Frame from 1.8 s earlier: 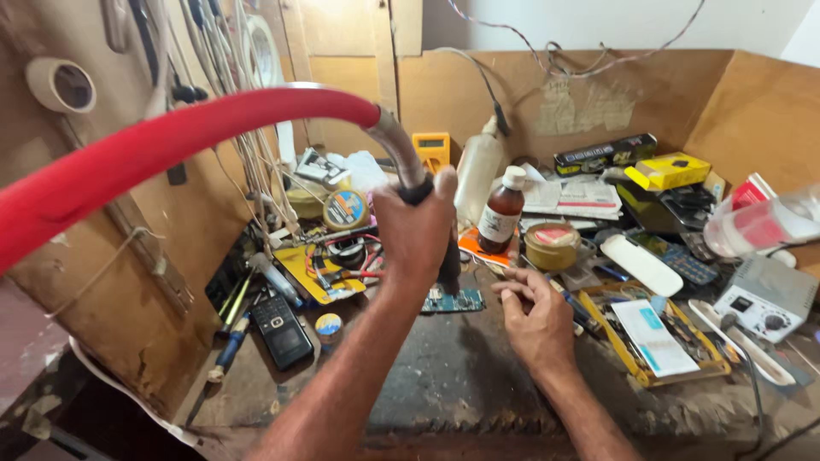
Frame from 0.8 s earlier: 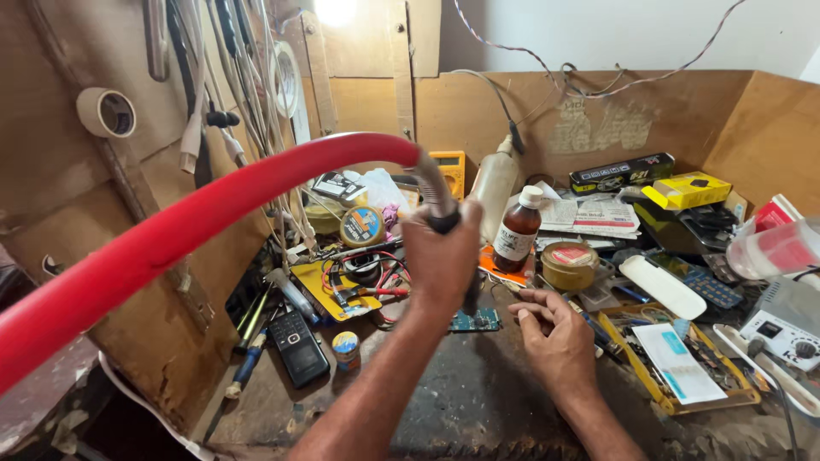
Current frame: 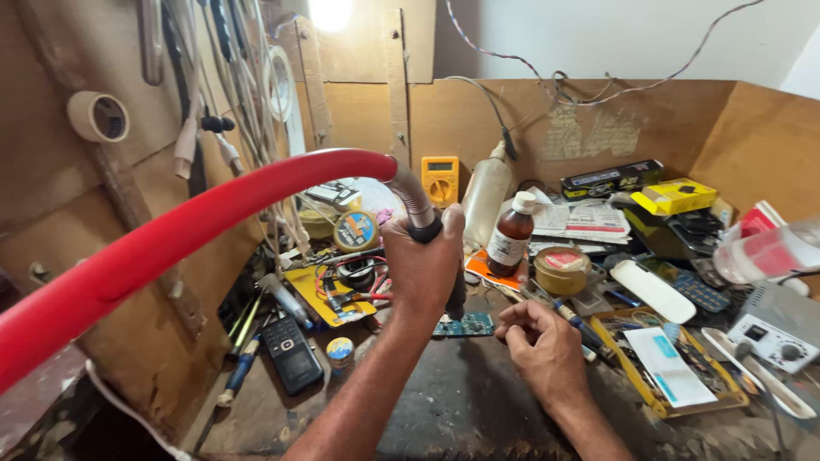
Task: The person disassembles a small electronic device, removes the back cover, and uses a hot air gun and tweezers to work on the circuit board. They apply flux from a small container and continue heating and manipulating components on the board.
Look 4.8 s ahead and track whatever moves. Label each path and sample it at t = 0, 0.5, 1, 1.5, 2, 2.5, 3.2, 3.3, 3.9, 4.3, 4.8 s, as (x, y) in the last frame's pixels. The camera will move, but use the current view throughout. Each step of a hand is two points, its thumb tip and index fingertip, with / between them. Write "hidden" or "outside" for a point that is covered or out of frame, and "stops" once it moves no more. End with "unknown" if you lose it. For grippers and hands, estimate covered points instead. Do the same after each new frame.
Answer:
hot air gun with red hose: (429, 241) (443, 234) (435, 225) (451, 232) (432, 226) (433, 234) (428, 230) (440, 238) (433, 234) (440, 234) (446, 233)
left hand: (458, 210)/(458, 238) (470, 202)/(468, 229) (466, 198)/(466, 231) (477, 204)/(475, 228) (461, 196)/(463, 228) (462, 208)/(462, 236) (458, 201)/(460, 232) (464, 208)/(464, 238) (461, 203)/(463, 233) (467, 208)/(467, 235) (474, 208)/(473, 234)

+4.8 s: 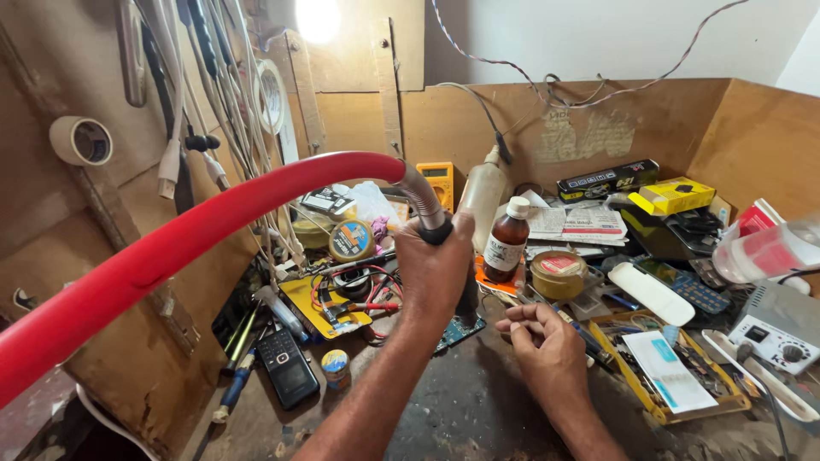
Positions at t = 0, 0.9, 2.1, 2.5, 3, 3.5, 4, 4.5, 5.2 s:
hot air gun with red hose: (439, 242) (443, 243) (437, 239) (434, 236) (437, 213) (439, 209) (436, 210) (427, 204) (427, 224)
left hand: (466, 215)/(467, 242) (469, 216)/(470, 242) (462, 213)/(463, 241) (458, 207)/(458, 239) (462, 188)/(466, 222) (462, 183)/(468, 219) (459, 184)/(463, 218) (451, 175)/(452, 208) (454, 196)/(453, 227)

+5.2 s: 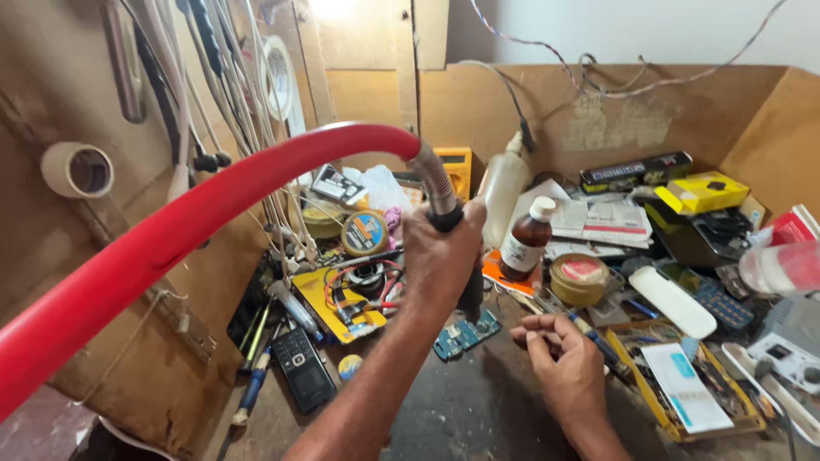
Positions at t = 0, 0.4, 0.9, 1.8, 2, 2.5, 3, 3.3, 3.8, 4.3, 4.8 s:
hot air gun with red hose: (450, 230) (447, 226) (447, 232) (457, 237) (465, 236) (420, 232) (416, 241) (433, 240) (445, 258) (505, 287) (519, 277)
small blue-green circuit board: (466, 334) (466, 334) (466, 334) (466, 334) (466, 334) (468, 335) (406, 360) stops
left hand: (480, 203)/(478, 236) (476, 201)/(475, 232) (473, 207)/(474, 239) (485, 211)/(485, 235) (494, 209)/(493, 240) (451, 200)/(452, 230) (449, 209)/(445, 234) (465, 211)/(463, 235) (464, 217)/(465, 244) (503, 268)/(501, 189) (420, 368)/(395, 319)
right hand: (532, 333)/(526, 324) (531, 335)/(525, 325) (530, 336)/(525, 326) (531, 334)/(525, 327) (530, 335)/(524, 326) (503, 348)/(495, 293) (545, 341)/(552, 332) (616, 375)/(627, 368) (567, 364)/(575, 362) (576, 345)/(521, 346) (541, 264)/(514, 278)

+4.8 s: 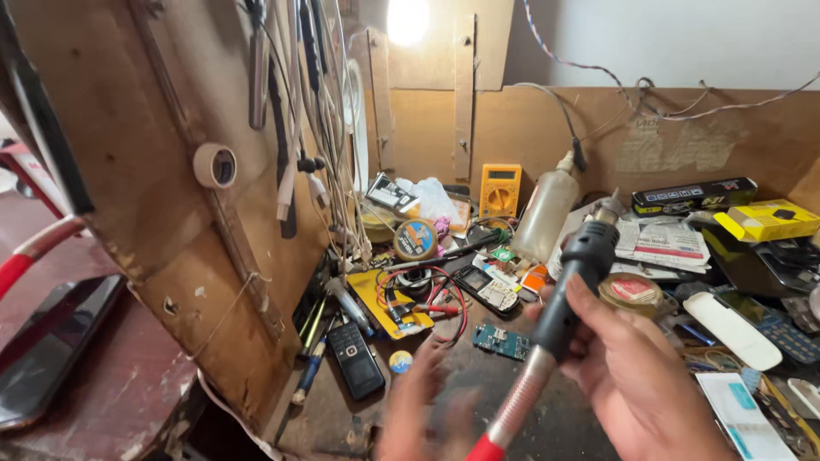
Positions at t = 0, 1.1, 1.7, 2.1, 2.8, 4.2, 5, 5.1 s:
hot air gun with red hose: (573, 292) (523, 294) (512, 291) (572, 251) (554, 283) (476, 336) (472, 331) (472, 331)
small blue-green circuit board: (502, 342) (502, 342) (502, 342) (502, 342) (502, 342) (502, 342) (520, 356) (515, 355)
long dark metal file: (292, 407) (279, 398) (237, 407) (480, 406) (480, 390) (497, 379) hidden hidden
left hand: (466, 374)/(443, 325) (246, 441)/(241, 430) outside/(217, 460) (449, 440)/(445, 427) (475, 401)/(453, 358) (469, 373)/(452, 335) (451, 368)/(438, 332) (450, 369)/(436, 334)
right hand: (597, 280)/(567, 293) (525, 274)/(519, 282) (518, 274)/(508, 286) (581, 234)/(570, 248) (556, 268)/(543, 281) (522, 373)/(520, 362) (543, 345)/(532, 329) (535, 340)/(522, 326)

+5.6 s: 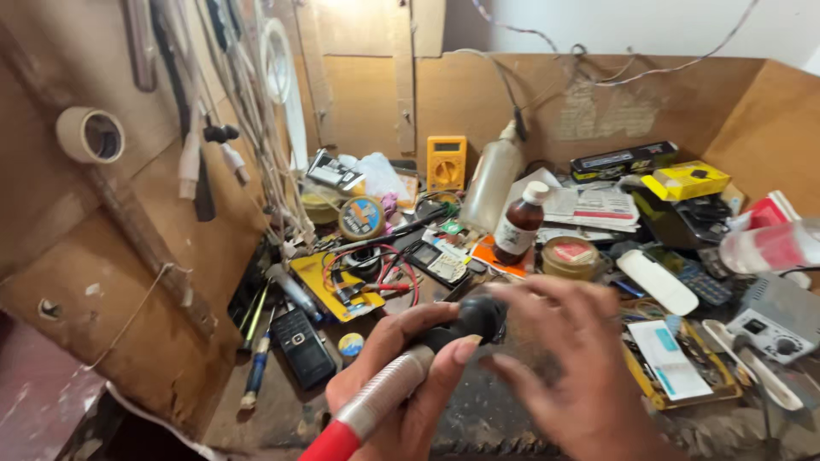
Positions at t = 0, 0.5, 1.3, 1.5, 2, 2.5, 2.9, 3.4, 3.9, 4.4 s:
hot air gun with red hose: (451, 336) (435, 343) (423, 299) (430, 292) (444, 284) (444, 278) (450, 274) (452, 262) (456, 257) (457, 252)
black tweezers: hidden hidden (619, 355) (613, 331) (611, 333) (577, 331) (590, 344) (556, 345) stops
left hand: (463, 346)/(440, 314) (477, 322)/(475, 284) (456, 253)/(454, 298) (467, 252)/(462, 289) (481, 249)/(472, 282) (482, 245)/(476, 280) (491, 239)/(483, 277) (491, 229)/(483, 270) (498, 228)/(490, 265) (498, 224)/(489, 260)
right hand: (498, 359)/(506, 295) (461, 359)/(463, 309) (613, 356)/(625, 351) (639, 341)/(649, 338) (665, 318)/(666, 316) (580, 328)/(585, 317) (564, 343)/(563, 333) (534, 343)/(530, 338) stops

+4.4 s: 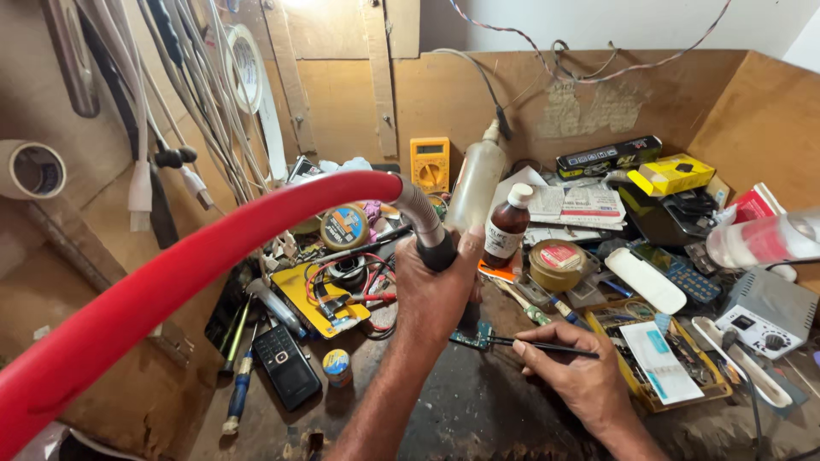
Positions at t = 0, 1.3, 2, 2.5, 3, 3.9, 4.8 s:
hot air gun with red hose: (441, 260) (365, 247) (425, 253) (433, 252) (428, 252) (433, 253) (440, 251)
black tweezers: (543, 347) (475, 310) (548, 271) (538, 305) (538, 300) (540, 326) (537, 334)
left hand: (481, 230)/(474, 268) (402, 203)/(404, 241) (459, 217)/(452, 252) (468, 218)/(466, 252) (463, 221)/(461, 253) (467, 223)/(465, 255) (477, 221)/(473, 257)
right hand: (520, 349)/(518, 340) (452, 345)/(479, 313) (539, 284)/(522, 287) (543, 295)/(532, 299) (537, 302)/(531, 294) (521, 326)/(517, 323) (517, 333)/(514, 331)

